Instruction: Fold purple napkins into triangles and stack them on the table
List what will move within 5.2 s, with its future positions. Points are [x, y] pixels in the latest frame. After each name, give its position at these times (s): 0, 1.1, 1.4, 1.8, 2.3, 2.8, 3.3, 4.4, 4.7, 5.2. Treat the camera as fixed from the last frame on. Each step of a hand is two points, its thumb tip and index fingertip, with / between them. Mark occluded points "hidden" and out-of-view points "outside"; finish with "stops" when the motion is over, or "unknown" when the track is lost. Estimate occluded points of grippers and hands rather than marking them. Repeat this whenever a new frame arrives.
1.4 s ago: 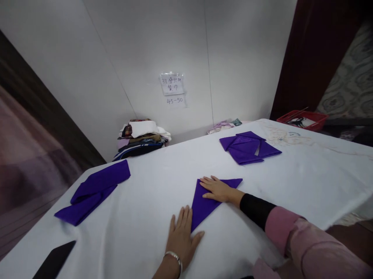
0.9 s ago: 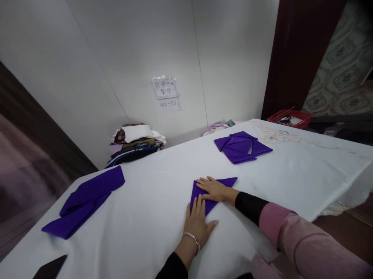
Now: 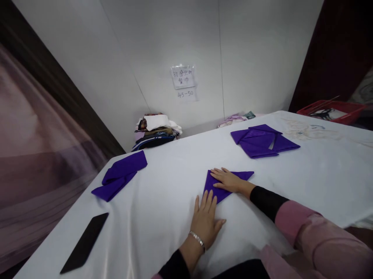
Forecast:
purple cloth napkin: [221, 187] [223, 185] [223, 185] [223, 184] [223, 183] [224, 183] [224, 182] [222, 187] [224, 188] [231, 185]
left hand: [221, 219]/[214, 197] [229, 198]/[216, 182] [227, 200]/[215, 183] [227, 200]/[215, 185] [226, 201]/[215, 185] [227, 201]/[215, 184] [226, 206]/[214, 183] [209, 210]/[212, 199] [220, 214]/[215, 187] [219, 189]/[215, 178]

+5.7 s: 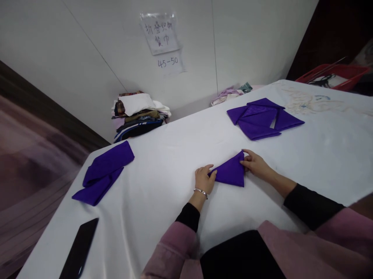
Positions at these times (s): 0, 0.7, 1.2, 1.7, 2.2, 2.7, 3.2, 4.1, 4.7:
left hand: [215, 171]/[214, 166] [213, 170]/[211, 165] [211, 172]/[211, 166] [209, 174]/[210, 167] [204, 174]/[204, 168] [196, 170]/[197, 165] [235, 176]/[230, 163] [238, 176]/[232, 163] [217, 175]/[214, 166]
right hand: [240, 161]/[240, 151] [243, 159]/[241, 146] [241, 158]/[238, 149] [240, 155]/[237, 153] [240, 154]/[237, 149] [239, 154]/[236, 152] [239, 154]/[238, 148] [238, 150]/[238, 144] [224, 168]/[221, 156]

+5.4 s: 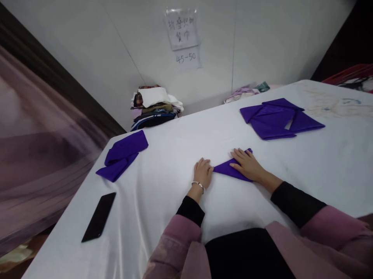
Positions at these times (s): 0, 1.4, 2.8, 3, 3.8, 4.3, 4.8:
left hand: [212, 168]/[214, 171] [242, 168]/[238, 157] [245, 166]/[240, 154] [243, 165]/[248, 152] [246, 167]/[249, 155] stops
right hand: [231, 165]/[230, 153] [256, 147]/[251, 139] [249, 152]/[248, 146] [249, 152]/[248, 146] [250, 151]/[252, 152] [248, 149]/[252, 150] [243, 146]/[249, 144]

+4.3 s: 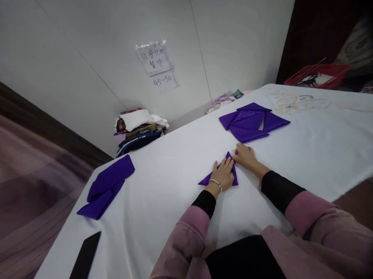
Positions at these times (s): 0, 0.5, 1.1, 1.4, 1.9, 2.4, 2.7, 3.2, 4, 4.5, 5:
purple cloth napkin: [223, 174] [223, 174] [223, 175] [223, 175] [224, 175] [223, 174] [224, 174] [221, 166] [208, 178] [205, 181] [205, 181]
left hand: [232, 174]/[233, 160] [233, 174]/[234, 162] [233, 174]/[234, 161] [233, 174]/[233, 160] [221, 191]/[209, 176] [209, 194]/[196, 182] [217, 186]/[222, 173] [209, 175]/[214, 167] [205, 181]/[205, 169] [219, 184]/[217, 171] [218, 183]/[214, 170]
right hand: [232, 155]/[235, 156] [227, 153]/[232, 150] [228, 161]/[224, 152] [225, 165]/[222, 154] [227, 166]/[223, 156] [227, 166]/[224, 156] [228, 164]/[223, 157] [235, 166]/[224, 157] [226, 177]/[228, 178] [214, 183]/[210, 170] [210, 192]/[207, 171]

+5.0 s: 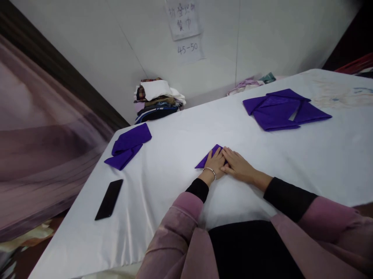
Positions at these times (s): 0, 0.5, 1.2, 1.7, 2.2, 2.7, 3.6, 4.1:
left hand: [230, 163]/[228, 151] [204, 163]/[202, 154] [201, 167]/[202, 165] [196, 171]/[198, 165] [198, 168]/[200, 166] [205, 166]/[208, 158] [229, 167]/[220, 152] [226, 161]/[232, 158]
right hand: [221, 169]/[221, 150] [223, 171]/[221, 153] [223, 170]/[221, 153] [224, 170]/[222, 154] [223, 170]/[223, 154] [221, 171]/[220, 153] [239, 172]/[233, 155] [239, 170]/[233, 154]

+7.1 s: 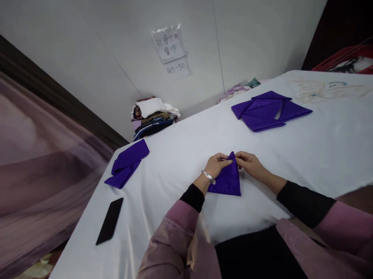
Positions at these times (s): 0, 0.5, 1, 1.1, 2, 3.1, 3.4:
left hand: [233, 161]/[228, 161] [236, 161]/[232, 156] [231, 167]/[228, 165] [229, 168]/[227, 162] [241, 179]/[238, 165] [242, 179]/[238, 166] [241, 181]/[234, 165]
right hand: [234, 159]/[234, 161] [235, 160]/[235, 163] [235, 156]/[237, 159] [235, 156]/[238, 159] [237, 155]/[240, 154] [223, 168]/[218, 156] [223, 169]/[220, 157]

